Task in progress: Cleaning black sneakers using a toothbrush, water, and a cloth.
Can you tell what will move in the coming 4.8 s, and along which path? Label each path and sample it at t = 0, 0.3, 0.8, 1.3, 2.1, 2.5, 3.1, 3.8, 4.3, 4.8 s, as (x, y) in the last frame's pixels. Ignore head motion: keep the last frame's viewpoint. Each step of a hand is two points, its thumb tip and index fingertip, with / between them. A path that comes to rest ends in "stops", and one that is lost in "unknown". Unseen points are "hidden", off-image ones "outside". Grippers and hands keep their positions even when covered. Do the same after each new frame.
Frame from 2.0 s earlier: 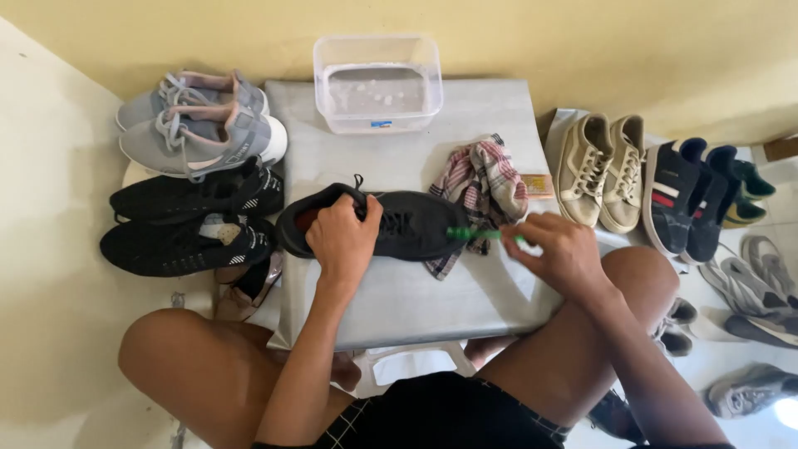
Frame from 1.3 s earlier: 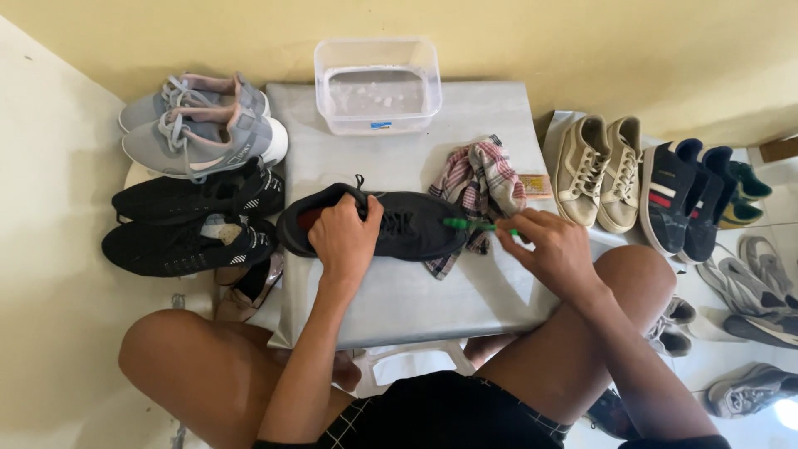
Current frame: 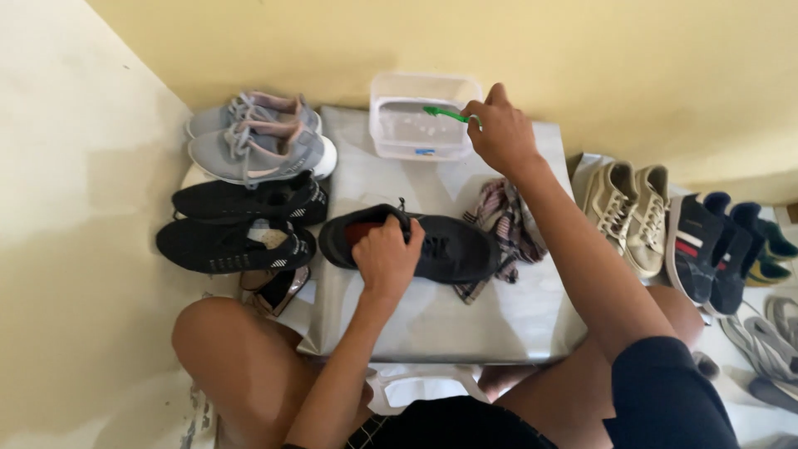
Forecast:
green toothbrush: (461, 117) (454, 128) (487, 95) (499, 100) (498, 136) (515, 226) (532, 254) (525, 247) (513, 248) (512, 249)
right hand: (473, 123)/(467, 120) (463, 128)/(460, 130) (504, 105)/(495, 96) (516, 116)/(505, 106) (511, 147)/(504, 139) (522, 225)/(526, 218) (542, 258)/(551, 258) (538, 251)/(546, 254) (526, 254)/(532, 252) (524, 256)/(528, 254)

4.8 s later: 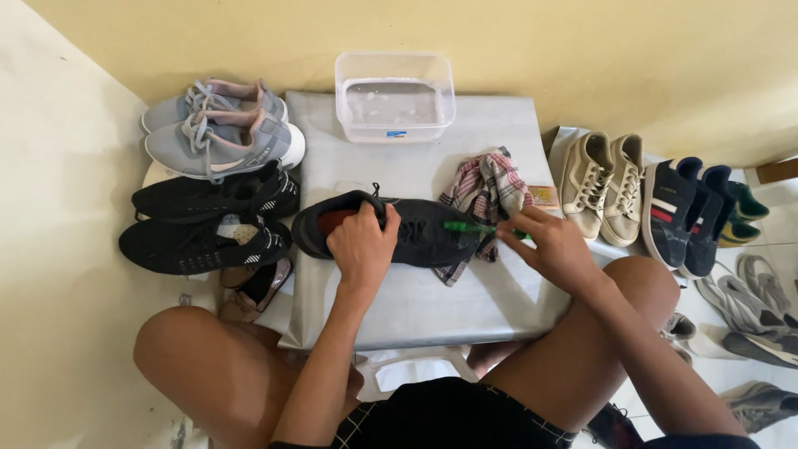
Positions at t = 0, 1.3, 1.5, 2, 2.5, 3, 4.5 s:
green toothbrush: (489, 229) (489, 228) (485, 225) (503, 194) (490, 195) (437, 235) (500, 191)
plaid cloth: (486, 201) (486, 201) (486, 201) (486, 201) (478, 207) stops
right hand: (501, 236)/(506, 234) (501, 233)/(509, 230) (499, 229)/(502, 226) (503, 210)/(511, 205) (487, 211)/(493, 207) (446, 249)/(447, 239) (481, 211)/(495, 199)

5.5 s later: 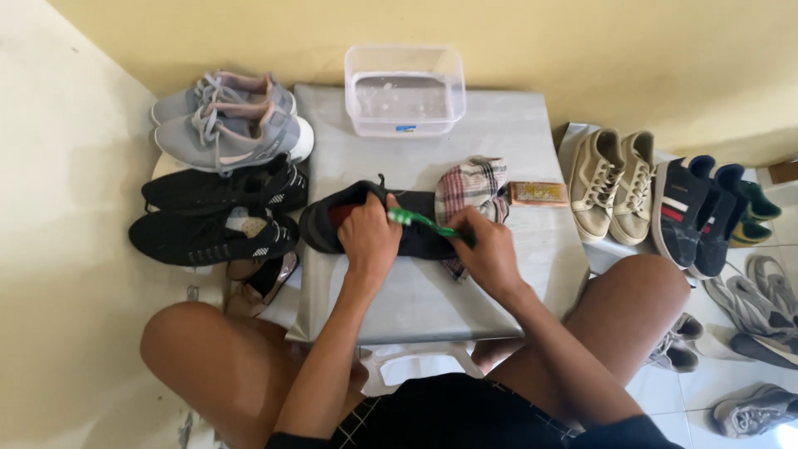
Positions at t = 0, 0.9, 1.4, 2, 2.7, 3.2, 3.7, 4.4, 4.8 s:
green toothbrush: (431, 226) (455, 231) (506, 177) (464, 227) (486, 189) (422, 204) (453, 204) (457, 204) (494, 209)
plaid cloth: (471, 200) (484, 199) (487, 207) (491, 190) (486, 200) (469, 186) (475, 190) (468, 190) (480, 202)
right hand: (447, 237)/(451, 226) (460, 242)/(466, 236) (501, 188)/(514, 190) (450, 223)/(487, 219) (492, 195)/(504, 194) (437, 209)/(434, 201) (452, 217)/(454, 210) (460, 223)/(468, 229) (493, 230)/(500, 243)

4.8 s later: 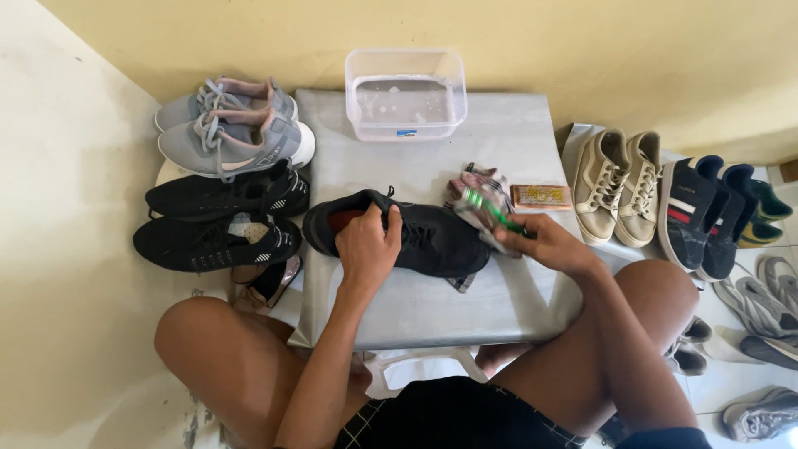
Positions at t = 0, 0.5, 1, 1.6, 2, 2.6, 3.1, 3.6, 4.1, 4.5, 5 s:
black sneaker with red insole: (397, 236) (396, 236) (396, 236) (395, 238) (394, 240) (407, 238) (401, 244) (411, 243) (405, 243) (411, 254) (414, 258)
green toothbrush: (496, 215) (408, 175) (486, 194) (393, 189) (437, 192) (462, 193) (513, 150) (464, 181) (470, 161) (433, 105) (439, 115)
plaid cloth: (483, 207) (474, 205) (477, 196) (464, 200) (458, 192) (457, 199) (477, 211) (475, 218) (464, 215) (468, 223) (468, 223)
left hand: (390, 209)/(388, 226) (390, 215)/(389, 224) (387, 218)/(387, 229) (389, 221)/(390, 223) (388, 227)/(388, 247) (392, 242)/(386, 253) (391, 240)/(380, 253) (391, 219)/(377, 233) (376, 228)/(380, 231) (396, 283)/(396, 266) (401, 306)/(402, 280)
right hand: (495, 236)/(502, 249) (401, 199)/(410, 206) (489, 209)/(492, 210) (397, 208)/(404, 211) (442, 211)/(448, 207) (463, 206)/(466, 208) (509, 169)/(514, 173) (439, 211)/(439, 194) (478, 178)/(472, 186) (446, 102)/(444, 105) (450, 112)/(458, 115)

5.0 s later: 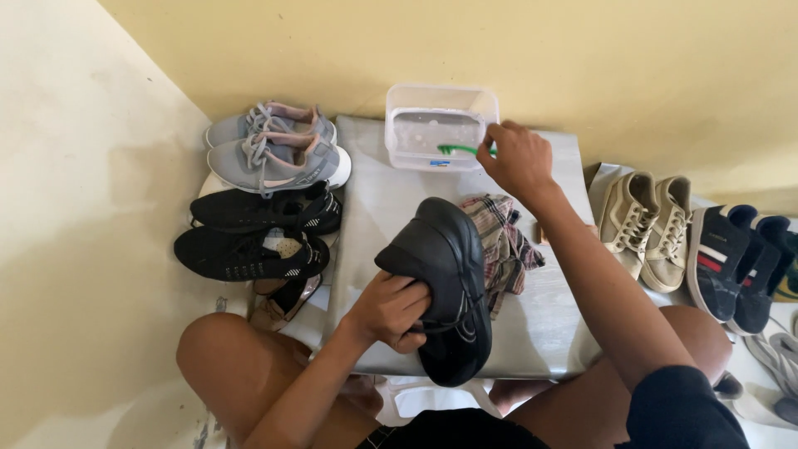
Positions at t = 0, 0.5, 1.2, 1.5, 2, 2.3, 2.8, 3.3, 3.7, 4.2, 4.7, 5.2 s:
black sneaker with red insole: (443, 287) (435, 277) (443, 281) (443, 277) (439, 266) stops
green toothbrush: (473, 150) (484, 147) (499, 147) (500, 148) (505, 154) (505, 156) (511, 172) (499, 257) (490, 256) (492, 262) (492, 266) (486, 258)
left hand: (429, 334)/(429, 307) (407, 249)/(413, 267) (429, 242)/(421, 221) (455, 241)/(439, 245) (419, 223)/(426, 241) (423, 223)/(434, 235) (428, 219)/(436, 212) (434, 225)/(440, 226) (435, 224)/(436, 241) (435, 224)/(437, 239) stops
right hand: (483, 148)/(491, 151) (497, 151)/(507, 153) (510, 160)/(515, 154) (512, 165)/(514, 158) (517, 170)/(518, 166) (519, 169)/(519, 168) (525, 177)/(526, 182) (506, 251)/(519, 254) (501, 247)/(517, 255) (500, 246)/(524, 259) (499, 249)/(520, 261) (493, 248)/(506, 253)

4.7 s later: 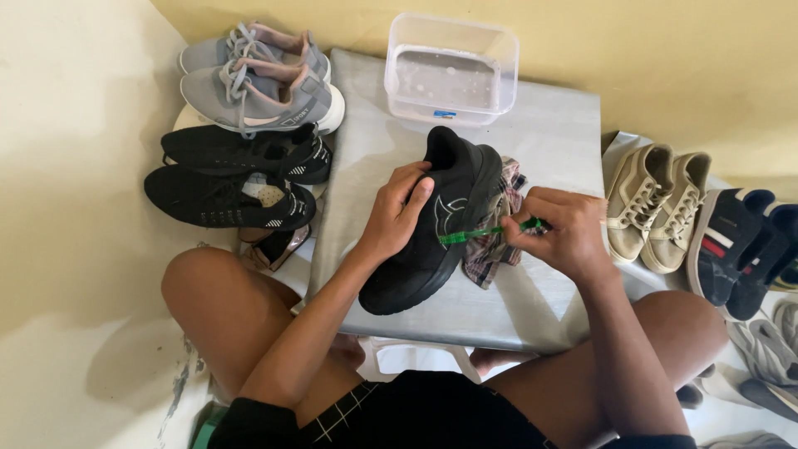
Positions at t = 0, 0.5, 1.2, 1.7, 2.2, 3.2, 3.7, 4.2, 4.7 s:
green toothbrush: (490, 232) (484, 222) (486, 231) (486, 207) (490, 207) (480, 219) (479, 213) (469, 224) (470, 216)
left hand: (430, 182)/(434, 195) (424, 181)/(433, 196) (423, 180)/(435, 185) (416, 179)/(432, 193) (430, 180)/(423, 210) (419, 171)/(406, 203) (413, 167)/(400, 204) (419, 166)/(403, 206) (420, 170)/(406, 207)
right hand: (500, 214)/(522, 229) (493, 213)/(507, 219) (493, 220)/(511, 223) (498, 202)/(515, 204) (496, 205)/(517, 210) (490, 220)/(511, 219) (490, 217)/(491, 212) (486, 220)/(488, 219) (484, 214)/(481, 209)

